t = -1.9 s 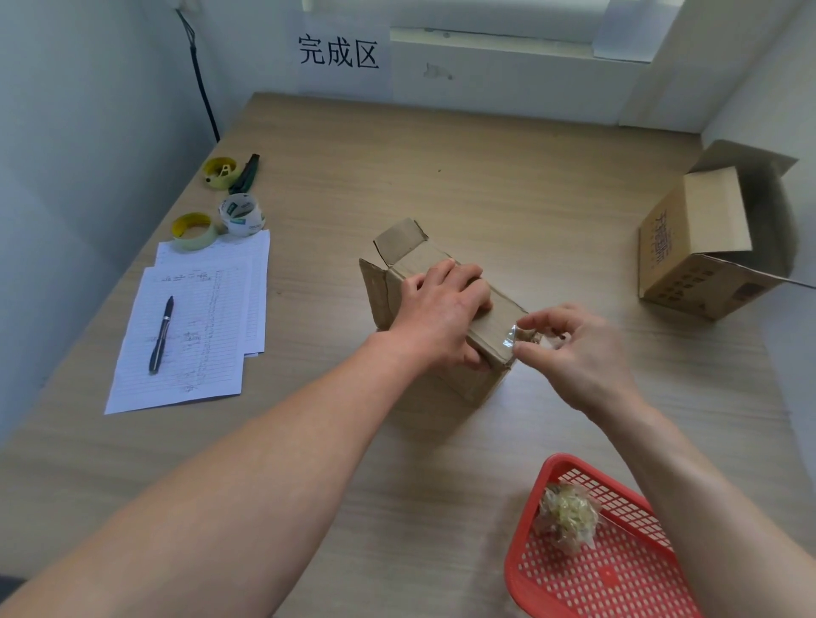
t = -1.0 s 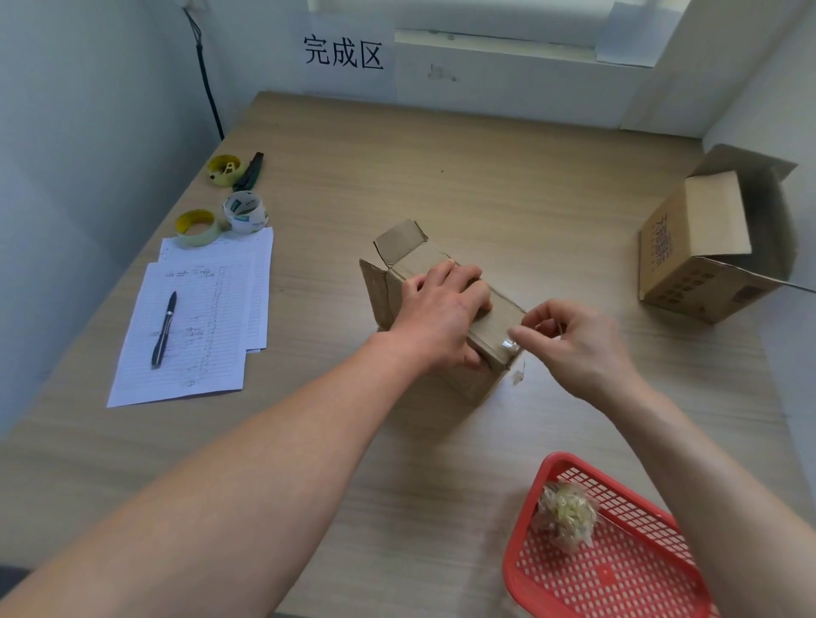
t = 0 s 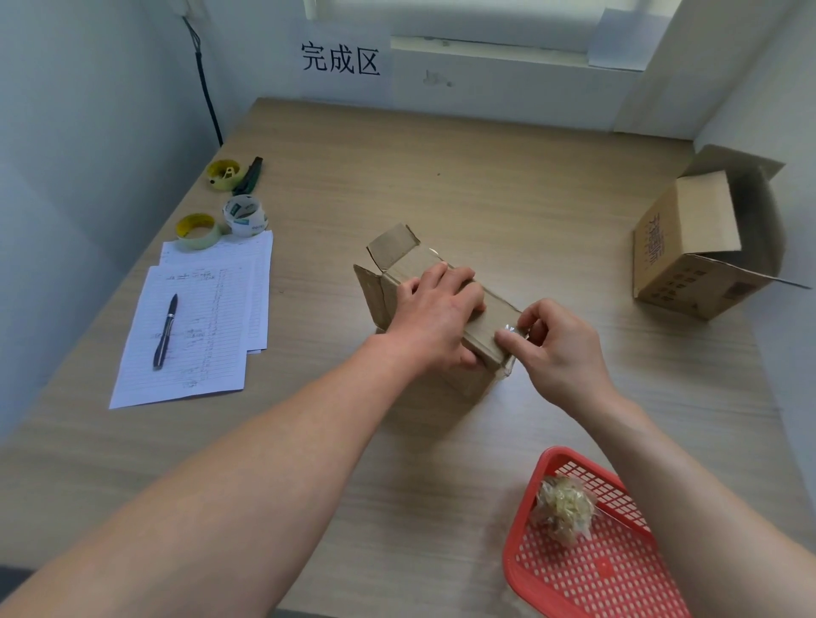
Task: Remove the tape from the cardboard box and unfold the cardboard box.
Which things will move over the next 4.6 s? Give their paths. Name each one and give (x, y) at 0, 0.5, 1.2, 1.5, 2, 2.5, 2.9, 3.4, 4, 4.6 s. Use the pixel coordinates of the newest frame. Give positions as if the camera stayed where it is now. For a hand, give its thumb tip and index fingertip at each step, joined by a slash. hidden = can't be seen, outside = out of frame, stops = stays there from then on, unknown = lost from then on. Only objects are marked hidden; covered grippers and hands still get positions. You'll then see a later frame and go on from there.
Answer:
right hand: (496, 333)/(520, 330) (510, 326)/(520, 338) (509, 336)/(512, 351) (527, 351)/(532, 338) (524, 344)/(526, 340) (525, 332)/(519, 329) (526, 338)/(524, 339) (512, 348)/(531, 347) (542, 353)/(549, 344) (546, 328)/(564, 344)

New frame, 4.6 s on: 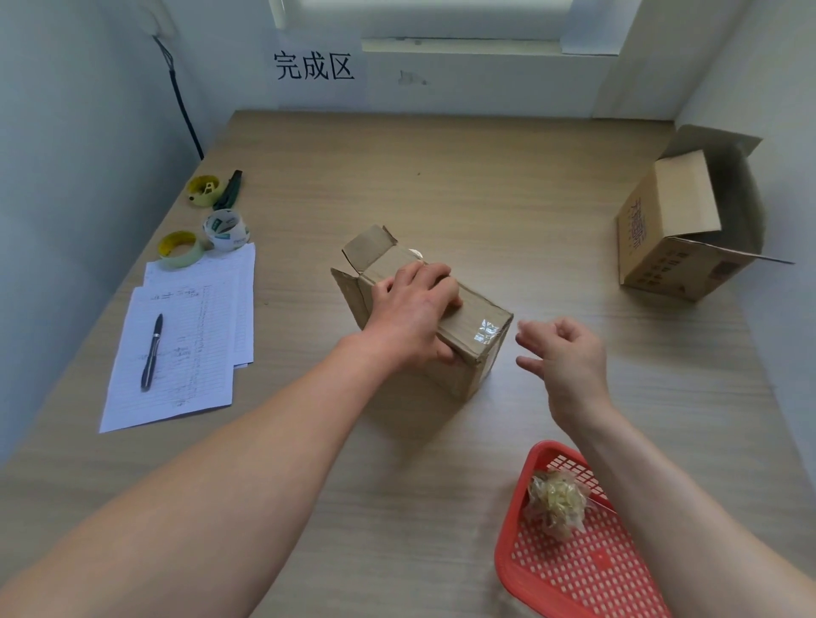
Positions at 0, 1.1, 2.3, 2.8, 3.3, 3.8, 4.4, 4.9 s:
small brown cardboard box with white label: (426, 319) (425, 345) (419, 345) (418, 346) (419, 346) (419, 345) (417, 343) (414, 358)
strip of clear packing tape: (486, 334) (445, 417) (436, 415) (443, 411) (439, 412) (442, 411) (440, 414) (443, 385)
left hand: (458, 361)/(456, 297) (402, 450)/(410, 403) (428, 402)/(416, 399) (429, 402)/(415, 400) (428, 402)/(416, 401) (429, 404)/(416, 399) (444, 428)/(428, 385) (425, 451)/(406, 416)
right hand: (523, 323)/(541, 338) (468, 390)/(474, 401) (444, 411)/(445, 416) (457, 414)/(452, 417) (444, 408)/(453, 416) (451, 423)/(456, 429) (484, 392)/(480, 392) (493, 368)/(504, 347)

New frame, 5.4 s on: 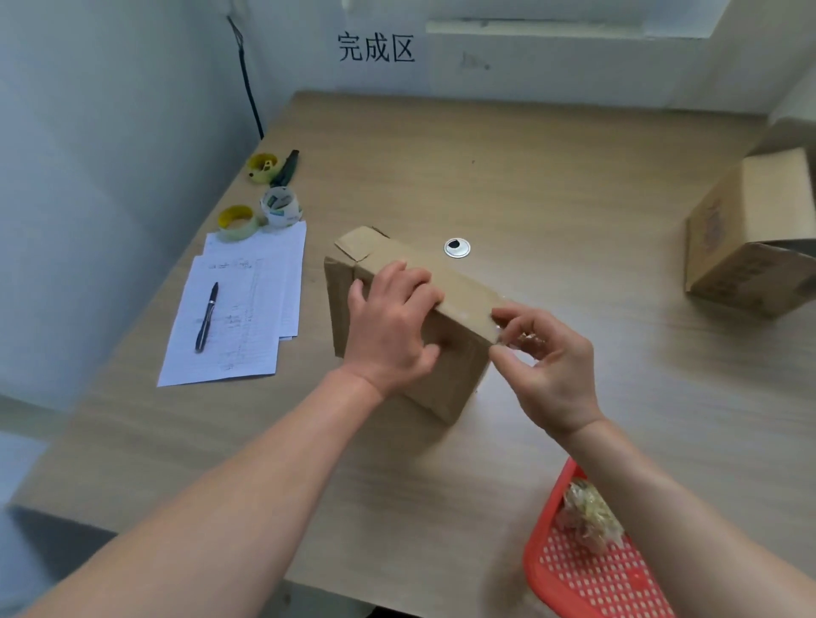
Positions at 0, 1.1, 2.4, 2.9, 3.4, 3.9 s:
small brown cardboard box with white label: (416, 325) (403, 333) stops
strip of clear packing tape: (497, 336) (472, 346) (455, 354) (463, 352) (470, 345) (486, 344)
left hand: (436, 351)/(435, 301) (411, 370)/(404, 327) (403, 366)/(403, 330) (405, 372)/(401, 335) (404, 372)/(401, 336) (411, 372)/(405, 332)
right hand: (499, 347)/(506, 341) (488, 342)/(464, 330) (439, 383)/(444, 387) (474, 322)/(477, 335) (443, 359)/(471, 337) (492, 357)/(491, 376)

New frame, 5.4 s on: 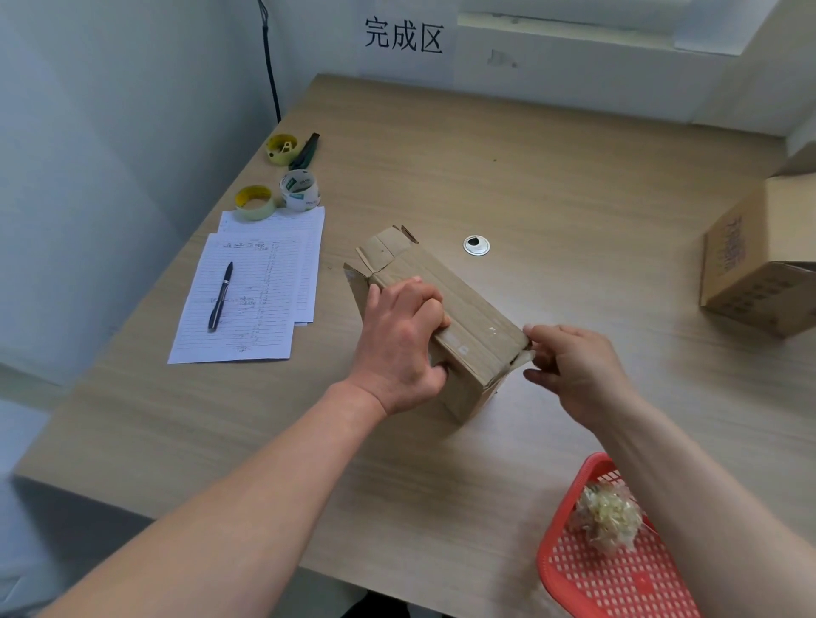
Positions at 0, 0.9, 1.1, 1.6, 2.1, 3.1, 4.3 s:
small brown cardboard box with white label: (437, 322) (437, 327) (436, 328) (431, 323) (444, 325) (466, 344) (423, 378)
strip of clear packing tape: (524, 350) (525, 358) (517, 362) (494, 339) (496, 290) (509, 307) (458, 336)
left hand: (440, 365)/(439, 326) (441, 364)/(437, 326) (439, 365)/(436, 328) (449, 351)/(480, 248) (471, 338)/(438, 264) (463, 338)/(430, 283) (427, 391)/(412, 325)
right hand: (521, 329)/(533, 340) (536, 346)/(520, 368) (515, 347)/(515, 370) (515, 317)/(513, 332) (507, 272)/(511, 298) (512, 305)/(512, 305) (475, 299)/(483, 332)

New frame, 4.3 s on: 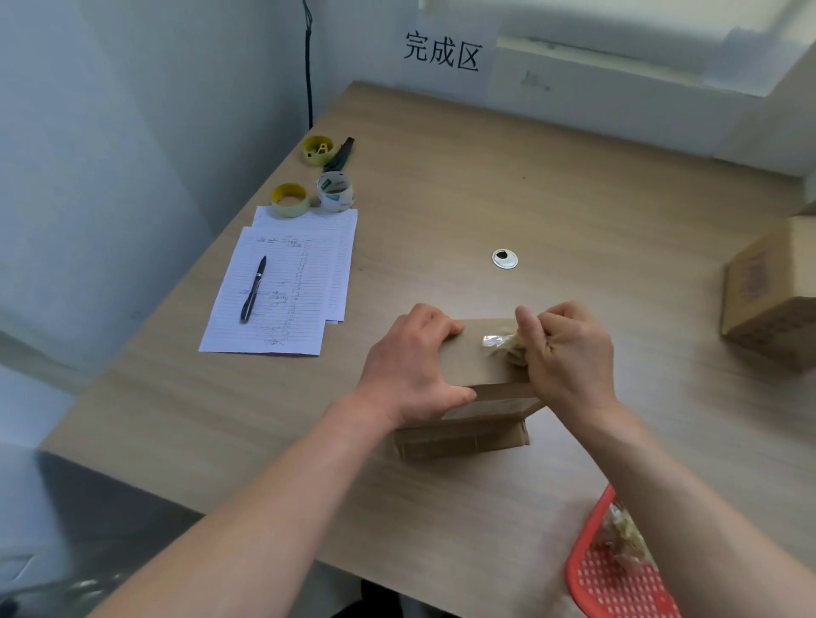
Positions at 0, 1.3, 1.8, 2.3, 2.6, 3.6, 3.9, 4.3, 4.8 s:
small brown cardboard box with white label: (469, 382) (474, 390) (479, 392) (476, 389) (476, 383) (488, 387) stops
strip of clear packing tape: (504, 344) (489, 356) (504, 353) (522, 350) (549, 338) (566, 343) (563, 341) (572, 356) (579, 355)
left hand: (475, 395)/(460, 330) (448, 410)/(436, 350) (453, 413)/(433, 354) (453, 411)/(435, 352) (448, 408)/(432, 348) (458, 405)/(446, 349) (493, 403)/(483, 344) stops
right hand: (525, 309)/(528, 342) (507, 336)/(505, 319) (489, 350)/(509, 354) (499, 345)/(532, 355) (575, 319)/(565, 331) (593, 324)/(579, 342) (570, 341)/(587, 363) (580, 341)/(573, 366) (549, 355)/(579, 339)

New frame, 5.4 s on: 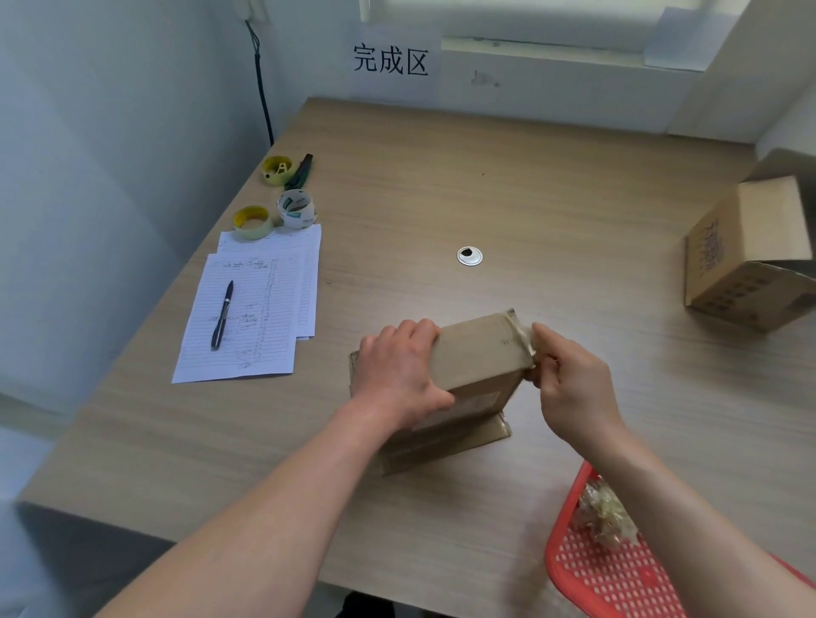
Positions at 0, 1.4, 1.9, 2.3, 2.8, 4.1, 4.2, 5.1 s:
left hand: (453, 393)/(436, 339) (455, 389)/(434, 338) (455, 390)/(434, 339) (455, 391)/(435, 340) (455, 390)/(436, 339) (428, 410)/(429, 351) stops
right hand: (551, 357)/(531, 334) (525, 364)/(524, 379) (526, 382)/(524, 389) (524, 367)/(522, 380) (518, 377)/(517, 383) (520, 333)/(517, 341) (524, 330)/(517, 339) (526, 320)/(532, 335)

